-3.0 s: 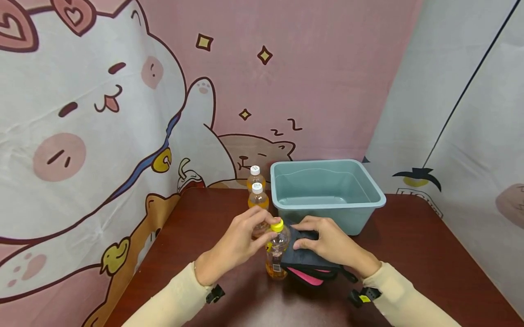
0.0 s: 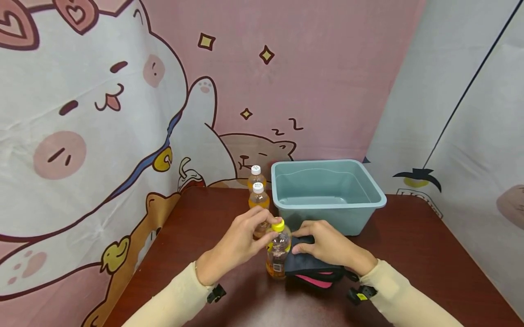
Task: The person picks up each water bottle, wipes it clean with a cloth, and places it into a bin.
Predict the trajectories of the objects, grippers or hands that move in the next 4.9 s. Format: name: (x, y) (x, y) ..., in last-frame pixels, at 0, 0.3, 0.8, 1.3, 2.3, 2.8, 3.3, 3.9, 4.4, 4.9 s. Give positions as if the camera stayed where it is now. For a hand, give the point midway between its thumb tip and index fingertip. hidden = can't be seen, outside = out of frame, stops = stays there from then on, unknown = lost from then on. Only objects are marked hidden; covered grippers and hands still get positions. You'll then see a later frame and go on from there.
dark gray and pink cloth: (311, 263) (315, 250) (314, 240) (308, 241) (311, 263) (309, 275) (307, 267) (307, 244) (309, 250) (312, 261)
right hand: (296, 244) (299, 231) (304, 217) (300, 219) (297, 245) (293, 263) (293, 250) (294, 225) (297, 231) (298, 244)

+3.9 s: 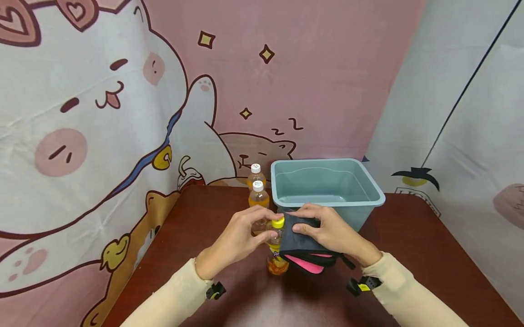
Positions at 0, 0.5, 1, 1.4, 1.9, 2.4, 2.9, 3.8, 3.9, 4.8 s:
dark gray and pink cloth: (306, 243) (308, 248) (312, 259) (310, 271) (310, 272) (310, 259) (307, 239) (309, 259) (309, 261) (306, 264)
right hand: (294, 224) (297, 229) (298, 242) (294, 256) (294, 258) (296, 239) (298, 219) (297, 240) stops

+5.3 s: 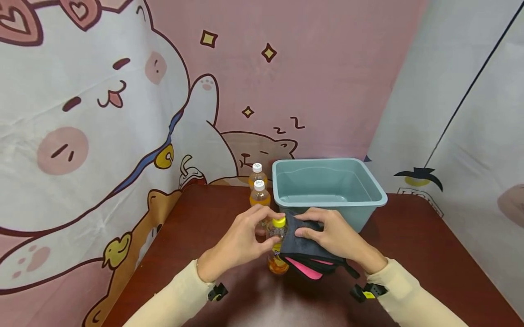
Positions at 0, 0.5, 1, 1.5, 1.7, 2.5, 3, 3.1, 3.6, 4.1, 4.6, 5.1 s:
dark gray and pink cloth: (308, 246) (315, 241) (308, 244) (310, 261) (310, 272) (306, 267) (306, 248) (304, 246) (308, 265) (308, 278) (306, 267) (308, 250)
right hand: (298, 226) (306, 222) (295, 226) (298, 242) (296, 254) (296, 246) (296, 227) (294, 226) (298, 245) (296, 261) (295, 246) (297, 229)

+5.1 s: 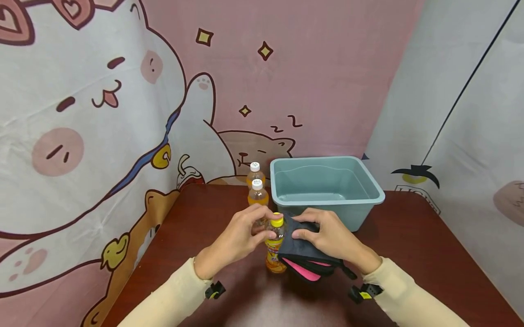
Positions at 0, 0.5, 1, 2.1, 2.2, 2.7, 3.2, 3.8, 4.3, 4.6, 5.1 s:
yellow-capped iced tea bottle: (275, 245) (274, 246) (276, 245) (288, 202) (289, 191) (292, 149) (289, 160) (288, 179) stops
dark gray and pink cloth: (306, 249) (306, 243) (309, 241) (340, 239) (342, 239) (344, 241) (343, 243) (345, 244) stops
left hand: (285, 229) (286, 229) (285, 229) (281, 172) (280, 158) (291, 118) (300, 135) (296, 160) (296, 158) (286, 155) (269, 161)
right hand: (295, 228) (293, 224) (298, 223) (332, 219) (334, 218) (338, 220) (336, 222) (338, 223) stops

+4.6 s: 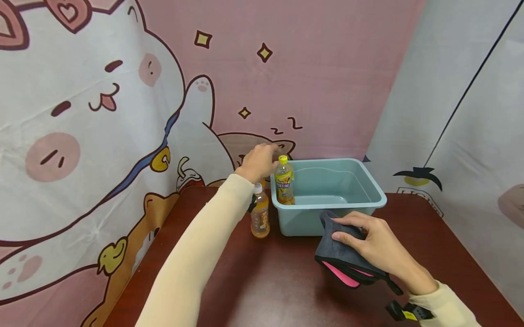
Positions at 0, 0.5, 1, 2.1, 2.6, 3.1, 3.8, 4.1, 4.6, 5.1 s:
white-capped orange drink bottle: (260, 213) (260, 213) (260, 211) (259, 210) (255, 185) (272, 159) (284, 182) (285, 187) stops
left hand: (286, 157) (268, 164) (272, 182) (268, 189) (261, 153) (279, 128) (296, 157) (297, 168) (299, 175) (299, 173)

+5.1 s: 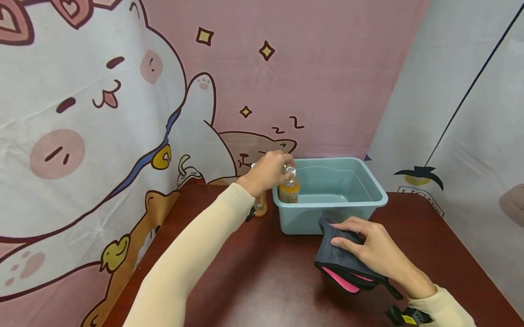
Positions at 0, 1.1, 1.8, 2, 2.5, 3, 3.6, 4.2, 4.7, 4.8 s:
white-capped orange drink bottle: (260, 203) (258, 191) (257, 190) (256, 190) (256, 179) (273, 157) (309, 167) (311, 183) (309, 188) (309, 188)
left hand: (300, 171) (264, 168) (263, 169) (262, 168) (260, 151) (278, 121) (320, 133) (324, 161) (321, 175) (321, 176)

